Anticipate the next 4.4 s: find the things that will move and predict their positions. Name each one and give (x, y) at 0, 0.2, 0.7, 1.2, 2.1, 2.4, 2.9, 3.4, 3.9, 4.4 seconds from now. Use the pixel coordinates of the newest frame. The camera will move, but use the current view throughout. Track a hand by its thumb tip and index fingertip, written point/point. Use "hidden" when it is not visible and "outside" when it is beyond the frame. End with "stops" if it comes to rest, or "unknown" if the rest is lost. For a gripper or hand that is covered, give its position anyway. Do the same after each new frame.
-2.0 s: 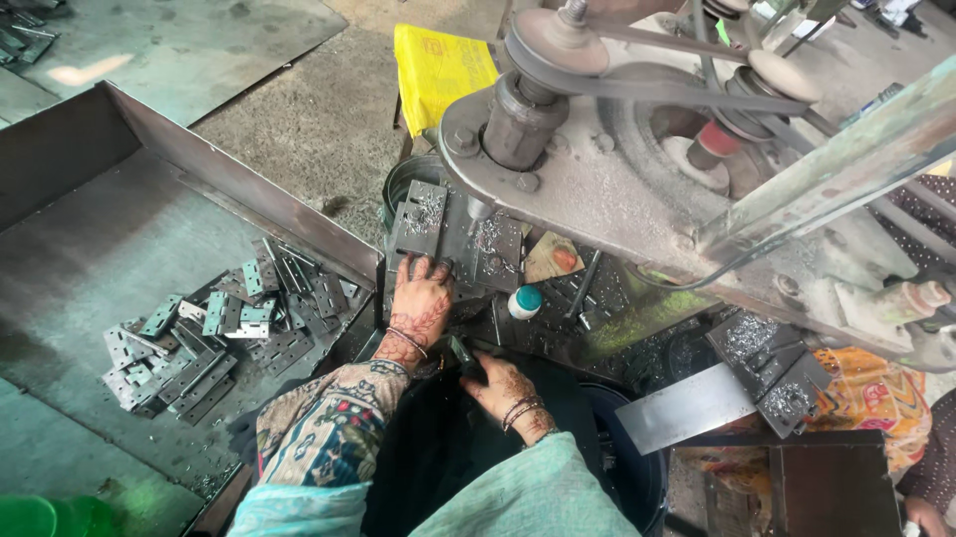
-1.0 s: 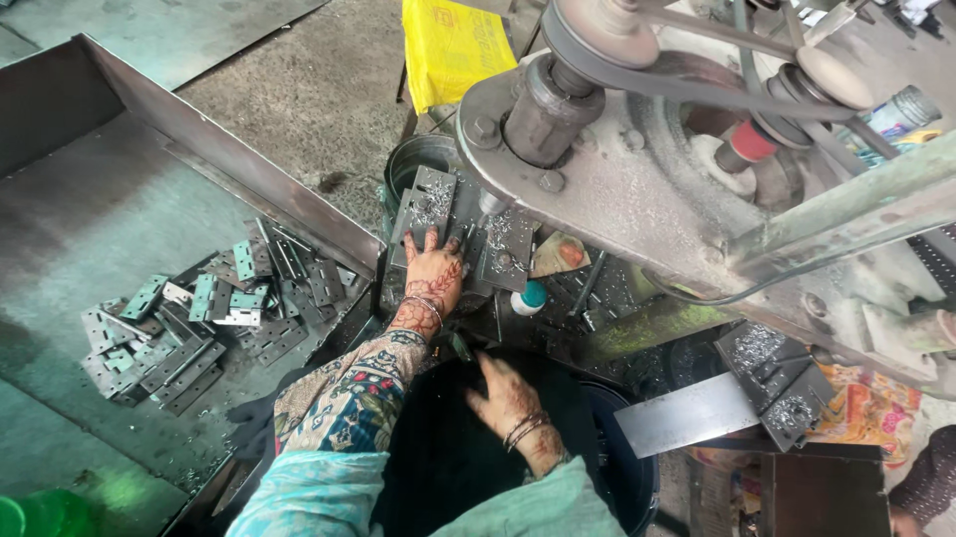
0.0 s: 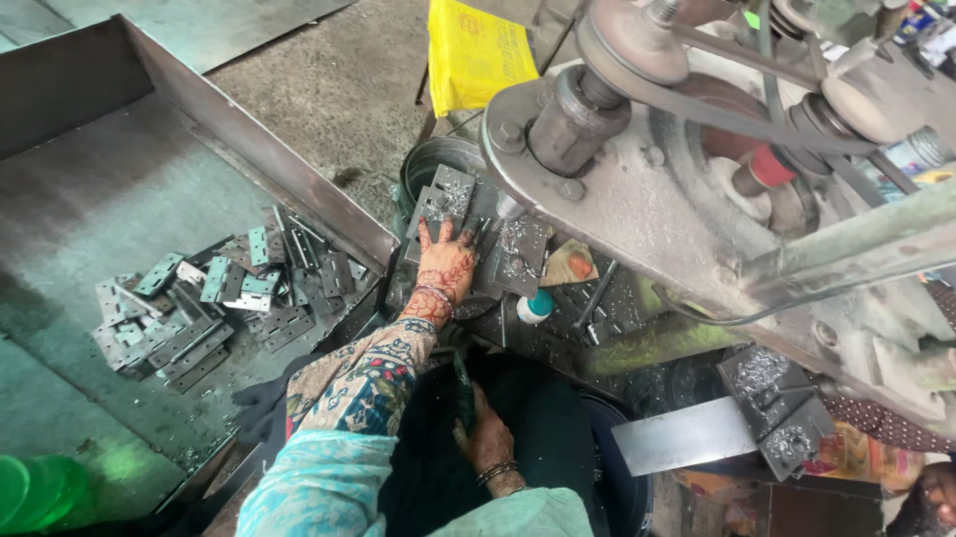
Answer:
dark drill press lever handle: (465, 400) (468, 383) (463, 385) (461, 402) (488, 359) (488, 357) (475, 359) (472, 361) (458, 393) (459, 400)
metal hinge: (476, 234) (473, 231) (474, 218) (476, 219) hidden hidden (200, 379) stops
metal hinge: hidden hidden hidden hidden hidden (236, 331) (295, 245) (464, 247) (475, 229) (471, 226)
left hand: (465, 256)/(470, 248) (464, 254)/(468, 248) (463, 252)/(467, 243) (474, 240)/(484, 216) (241, 340)/(229, 313) (253, 356)/(235, 331) (307, 257)/(284, 228) (462, 273)/(467, 261) (460, 256)/(462, 252) (463, 249)/(469, 233)
right hand: (452, 420)/(473, 379) (465, 411)/(481, 367) (454, 412)/(472, 370) (454, 416)/(473, 371) (481, 376)/(493, 341) (480, 374)/(490, 339) (467, 377)/(480, 343) (464, 381)/(478, 344) (452, 414)/(471, 369) (448, 421)/(464, 377)

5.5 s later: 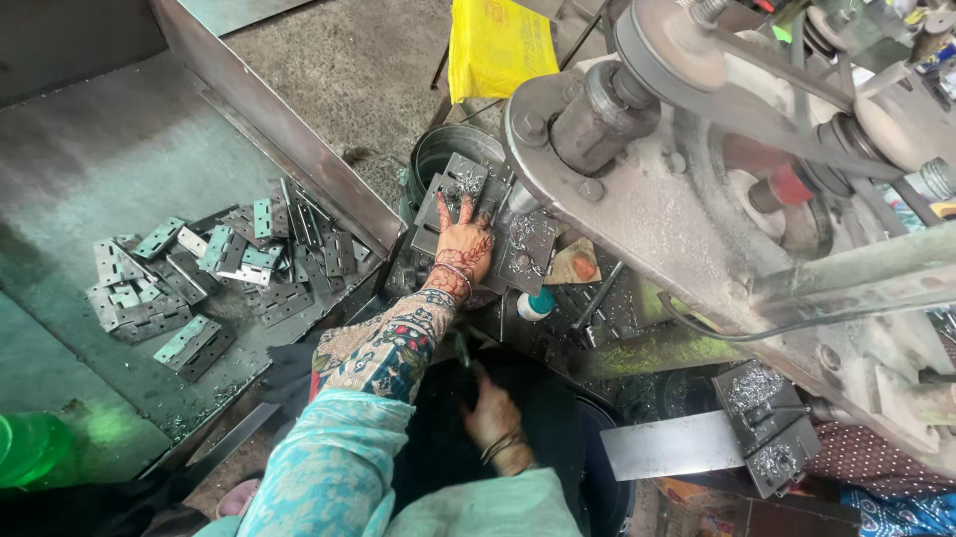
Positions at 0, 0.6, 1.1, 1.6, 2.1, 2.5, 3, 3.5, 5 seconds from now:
dark drill press lever handle: (466, 380) (483, 356) (485, 344) (478, 359) (471, 374) (460, 383) (457, 383) (454, 390) (475, 355)
metal hinge: (494, 213) (485, 244) (473, 261) (491, 242) (481, 229) (480, 221) (486, 208) (493, 201) (442, 223)
left hand: (485, 239)/(486, 227) (482, 271)/(483, 254) (471, 271)/(477, 257) (457, 250)/(464, 220) (467, 248)/(476, 240) (469, 241)/(476, 229) (473, 231)/(476, 225) (481, 235)/(486, 225) (445, 239)/(449, 219)
right hand: (458, 404)/(477, 363) (474, 376)/(489, 346) (479, 356)/(494, 328) (505, 269)/(513, 254) (463, 399)/(485, 349) (451, 413)/(475, 364) (442, 408)/(466, 366) (442, 406)/(466, 365) (467, 373)/(480, 335)

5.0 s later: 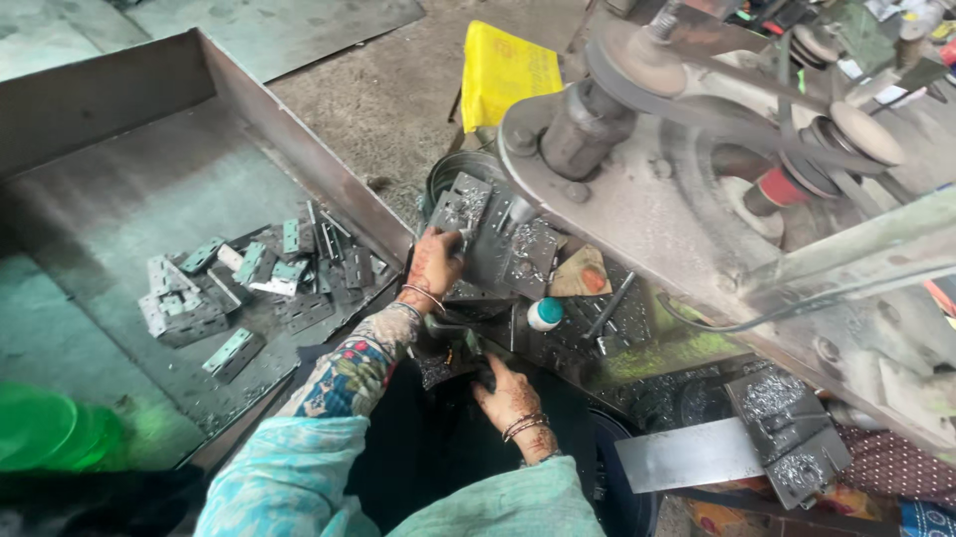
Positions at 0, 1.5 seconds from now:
dark drill press lever handle: (482, 368) (471, 391)
metal hinge: (453, 243) (491, 242)
left hand: (455, 258)/(459, 240) (479, 260)/(487, 252)
right hand: (474, 386)/(488, 349) (461, 415)/(482, 369)

